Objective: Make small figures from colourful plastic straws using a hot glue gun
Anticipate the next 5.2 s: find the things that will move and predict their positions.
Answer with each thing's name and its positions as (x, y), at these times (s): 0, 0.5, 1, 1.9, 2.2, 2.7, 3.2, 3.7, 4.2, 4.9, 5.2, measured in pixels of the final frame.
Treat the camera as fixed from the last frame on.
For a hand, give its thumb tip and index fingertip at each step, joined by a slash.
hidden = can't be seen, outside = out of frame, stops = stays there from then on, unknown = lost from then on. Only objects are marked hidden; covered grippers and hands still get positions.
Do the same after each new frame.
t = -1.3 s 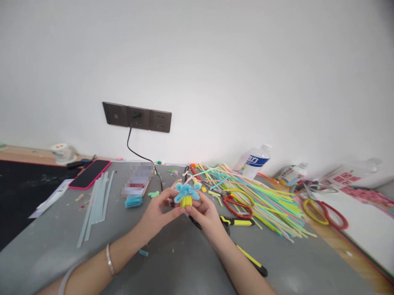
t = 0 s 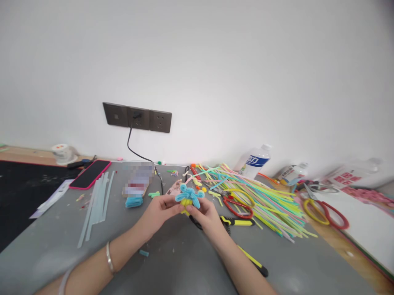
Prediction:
left hand: (186, 206)/(189, 204) (181, 200)/(179, 200) (180, 200)/(176, 203) (180, 200)/(174, 208) (180, 201)/(173, 208) (179, 200)/(172, 207) (180, 200)/(177, 203) (178, 201)/(171, 209) (177, 201)/(169, 209) (187, 209)/(185, 205) (187, 206)/(180, 206)
right hand: (186, 206)/(182, 200) (188, 204)/(185, 200) (183, 207)/(183, 204) (183, 209)/(183, 206) (182, 209)/(183, 207) (182, 209)/(182, 206) (186, 205)/(184, 202) (181, 211)/(182, 209) (181, 211)/(182, 211) (185, 206)/(183, 203) (191, 199)/(191, 202)

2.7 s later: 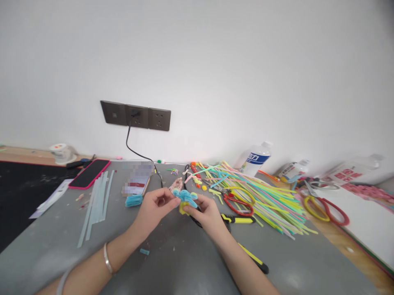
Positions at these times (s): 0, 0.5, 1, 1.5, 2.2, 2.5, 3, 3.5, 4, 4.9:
left hand: (179, 199)/(172, 205) (180, 198)/(177, 202) (178, 199)/(171, 207) (177, 200)/(169, 208) (188, 208)/(186, 204) (187, 205)/(180, 205) (186, 205)/(178, 206) (186, 205)/(178, 207) (185, 201)/(174, 203) (174, 197)/(171, 200)
right hand: (182, 207)/(182, 205) (186, 204)/(184, 201) (181, 209)/(182, 207) (181, 210)/(183, 209) (185, 204)/(183, 201) (191, 198)/(191, 200) (190, 200)/(193, 207) (188, 200)/(194, 208) (188, 200)/(191, 203) (198, 189)/(194, 195)

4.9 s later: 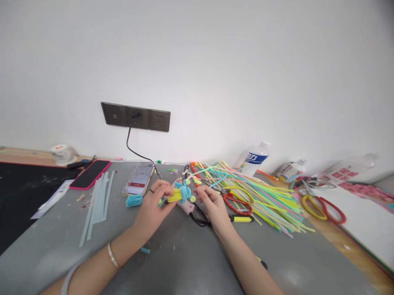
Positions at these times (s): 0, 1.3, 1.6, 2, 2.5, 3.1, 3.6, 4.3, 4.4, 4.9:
blue and yellow pipe-cleaner figure: (182, 193) (184, 196) (185, 199) (190, 217) (187, 238) (186, 240) (186, 241) (186, 241) (186, 240) (192, 223)
left hand: (174, 197)/(171, 199) (174, 200)/(177, 203) (180, 201)/(174, 200) (183, 218)/(180, 214) (184, 235)/(185, 234) (182, 241)/(188, 241) (179, 239)/(189, 244) (180, 240)/(189, 243) (182, 239)/(189, 240) (186, 217)/(183, 217)
right hand: (197, 188)/(194, 195) (189, 201)/(189, 195) (205, 185)/(196, 189) (212, 179)/(206, 186) (210, 180)/(206, 188) (208, 181)/(207, 189) (208, 181)/(206, 190) (207, 182)/(205, 188) (207, 182)/(205, 188) (207, 182)/(204, 185)

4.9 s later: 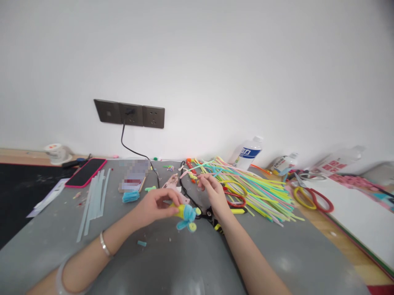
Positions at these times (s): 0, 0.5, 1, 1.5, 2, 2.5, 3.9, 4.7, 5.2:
blue and yellow pipe-cleaner figure: (186, 216) (180, 190) (178, 188) (180, 185) (181, 186) (179, 186) (177, 190) stops
left hand: (180, 210)/(178, 210) (173, 189)/(177, 183) (175, 188)/(177, 185) (179, 196)/(178, 189) (181, 197)/(175, 192) (180, 194)/(175, 193) (179, 196)/(171, 196) stops
right hand: (201, 176)/(199, 180) (198, 179)/(189, 186) (186, 191)/(186, 197) (187, 189)/(186, 190) (187, 189)/(190, 196) (185, 190)/(189, 196) (183, 191)/(189, 200) stops

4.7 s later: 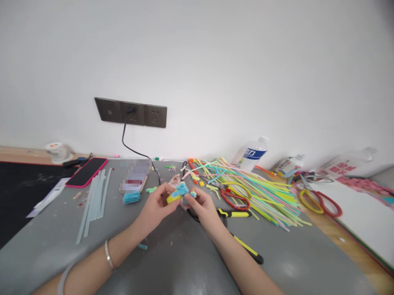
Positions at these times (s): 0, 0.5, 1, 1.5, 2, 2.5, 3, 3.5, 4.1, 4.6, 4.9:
blue and yellow pipe-cleaner figure: (179, 192) (180, 193) (180, 193) (180, 193) (180, 191) (172, 182) (180, 196) (183, 199) (204, 181) (199, 190) (199, 190)
left hand: (182, 200)/(173, 199) (182, 200)/(174, 199) (183, 202)/(175, 200) (183, 202)/(175, 200) (183, 200)/(175, 199) (174, 189)/(173, 186) (180, 198)/(181, 193) (186, 207)/(187, 209) (194, 247)/(167, 257) (170, 294)/(161, 290) (184, 277)/(162, 268)
right hand: (185, 194)/(192, 203) (187, 194)/(193, 202) (187, 195)/(193, 203) (187, 195)/(193, 203) (187, 194)/(193, 202) (180, 201)/(181, 199) (183, 204)/(182, 193) (187, 208)/(183, 206) (206, 184)/(209, 188) (200, 192)/(207, 198) (220, 176)/(219, 187)

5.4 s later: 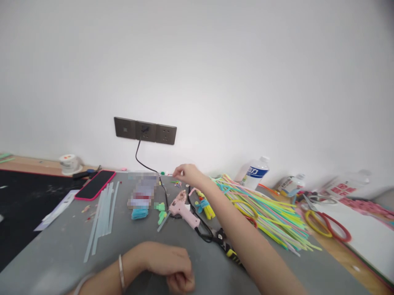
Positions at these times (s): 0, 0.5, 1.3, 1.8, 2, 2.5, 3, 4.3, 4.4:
black and yellow snips: (229, 246) (229, 246) (229, 246) (236, 248) (239, 253) (255, 276) (255, 274) (223, 280) (224, 279)
short blue pipe-cleaner piece: hidden hidden hidden (207, 253) (207, 254) (201, 232) (196, 224) (201, 233) (202, 234)
left hand: (183, 290)/(177, 274) (184, 279)/(181, 280) (207, 239)/(197, 241) (210, 251)/(199, 257) (209, 249)/(199, 256) (202, 232)/(194, 237) (197, 218)/(190, 227) (203, 236)/(191, 239) (203, 237)/(192, 240)
right hand: (178, 177)/(174, 178) (161, 184)/(162, 179) (204, 236)/(203, 237) (242, 268)/(247, 265) (261, 275)/(258, 280) outside/(265, 268) outside/(261, 281) outside/(219, 286) outside/(220, 282)

